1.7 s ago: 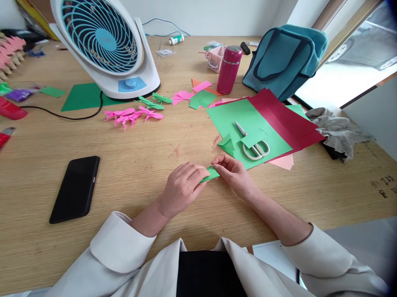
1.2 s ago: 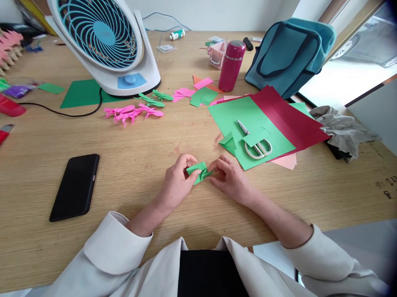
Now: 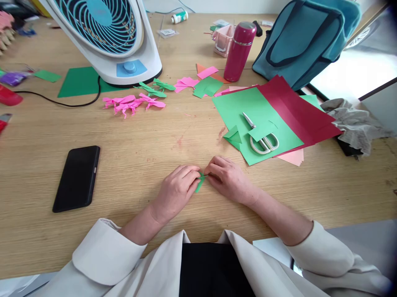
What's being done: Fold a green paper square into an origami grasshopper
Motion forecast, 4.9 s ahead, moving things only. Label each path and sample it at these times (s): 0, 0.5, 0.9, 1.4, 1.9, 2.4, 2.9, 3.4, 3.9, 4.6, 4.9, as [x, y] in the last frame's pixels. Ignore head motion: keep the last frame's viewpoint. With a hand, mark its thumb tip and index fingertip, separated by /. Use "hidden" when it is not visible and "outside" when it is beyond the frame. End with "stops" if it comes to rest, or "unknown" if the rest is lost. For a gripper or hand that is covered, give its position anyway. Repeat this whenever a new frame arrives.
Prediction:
left hand: [198, 179]/[201, 180] [197, 186]/[202, 183] [193, 188]/[205, 182] [200, 180]/[200, 182] [199, 178]/[199, 181] [197, 177]/[198, 180] [197, 176]/[198, 180] [198, 176]/[198, 180] [195, 177]/[197, 180] [189, 187]/[201, 179] [189, 190]/[201, 179]
right hand: [209, 174]/[206, 177] [208, 182]/[209, 186] [209, 184]/[209, 188] [209, 180]/[209, 185] [207, 178]/[210, 183] [209, 177]/[212, 180] [208, 175]/[212, 180] [207, 175]/[212, 179] [210, 174]/[207, 177] [209, 184]/[205, 184] [210, 186]/[205, 185]

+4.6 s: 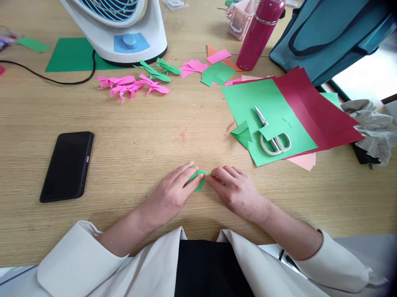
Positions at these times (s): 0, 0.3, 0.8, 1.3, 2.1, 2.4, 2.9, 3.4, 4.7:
folded green origami paper: [199, 179] [200, 179] [201, 179] [198, 179] [201, 179] [207, 172] [201, 161] [200, 166] [200, 170]
left hand: [190, 185]/[205, 177] [190, 189]/[204, 178] [192, 190]/[203, 178] [193, 192]/[203, 177] [202, 179]/[202, 173] [211, 174]/[209, 174] [205, 157]/[197, 158] [201, 160]/[193, 164] [196, 152]/[204, 159]
right hand: [212, 184]/[207, 183] [213, 185]/[208, 184] [216, 185]/[209, 178] [217, 191]/[208, 182] [225, 170]/[214, 167] [223, 166]/[218, 165] [200, 166]/[204, 166] [196, 166]/[201, 169] [199, 165]/[205, 170]

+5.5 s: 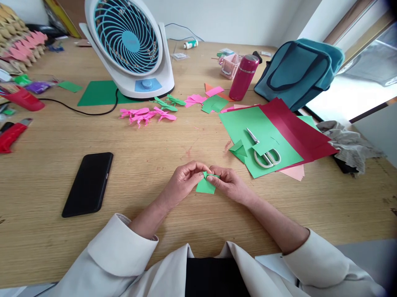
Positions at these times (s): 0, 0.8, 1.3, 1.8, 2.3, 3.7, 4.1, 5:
left hand: [207, 173]/[210, 176] [206, 178]/[206, 178] [208, 179]/[204, 179] [208, 179]/[206, 180] [207, 176]/[205, 179] [205, 174]/[202, 177] [205, 175]/[204, 179] [209, 177]/[206, 180]

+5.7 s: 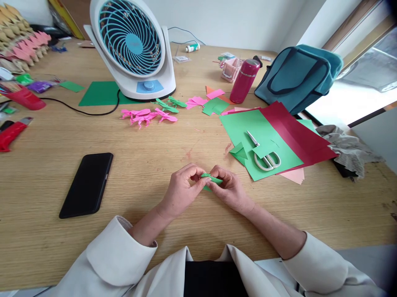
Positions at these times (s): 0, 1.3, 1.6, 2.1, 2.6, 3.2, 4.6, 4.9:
left hand: [207, 177]/[205, 181] [209, 176]/[204, 184] [204, 168]/[206, 179] [205, 173]/[200, 179] [208, 177]/[203, 178] [203, 175]/[202, 177] [194, 179]/[201, 177] [197, 186]/[202, 179]
right hand: [206, 182]/[212, 186] [204, 184]/[213, 188] [205, 181]/[215, 185] [207, 180]/[213, 183] [204, 182]/[213, 184] [213, 178]/[214, 179] [207, 185]/[207, 183] [206, 186]/[206, 183]

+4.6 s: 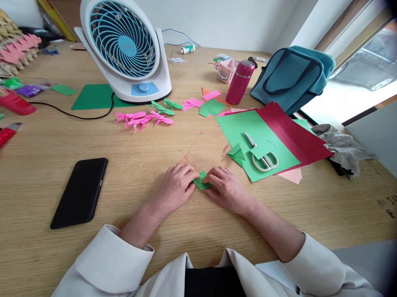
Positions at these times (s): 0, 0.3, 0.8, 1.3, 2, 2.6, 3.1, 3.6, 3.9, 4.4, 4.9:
left hand: [192, 183]/[199, 181] [195, 189]/[200, 182] [195, 193]/[200, 187] [198, 190]/[200, 192] [201, 190]/[205, 189] [199, 185]/[201, 188] [197, 183]/[200, 185] [197, 187]/[203, 187] [197, 198]/[208, 189] stops
right hand: [205, 188]/[205, 186] [204, 190]/[204, 187] [206, 190]/[206, 188] [207, 188]/[207, 190] [210, 188]/[212, 191] [210, 184]/[212, 189] [211, 183]/[210, 187] [213, 184]/[206, 186] [215, 181]/[210, 185] stops

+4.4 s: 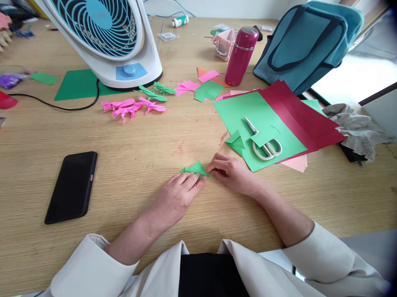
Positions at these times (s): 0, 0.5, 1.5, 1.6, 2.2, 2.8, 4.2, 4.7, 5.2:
folded green origami paper: [197, 170] [196, 170] [195, 171] [195, 171] [196, 171] [202, 172] [204, 174] [205, 174] [210, 172]
left hand: [193, 189]/[206, 179] [191, 190]/[205, 179] [185, 191]/[193, 183] [184, 191]/[193, 183] [194, 178]/[190, 169] [199, 176]/[204, 169] [206, 177]/[200, 180] stops
right hand: [213, 171]/[209, 175] [212, 173]/[208, 176] [212, 183]/[210, 185] [212, 183]/[210, 185] [211, 180]/[211, 184] [210, 174]/[209, 165] [204, 181]/[210, 181] [204, 180]/[209, 177] [206, 170]/[212, 171]

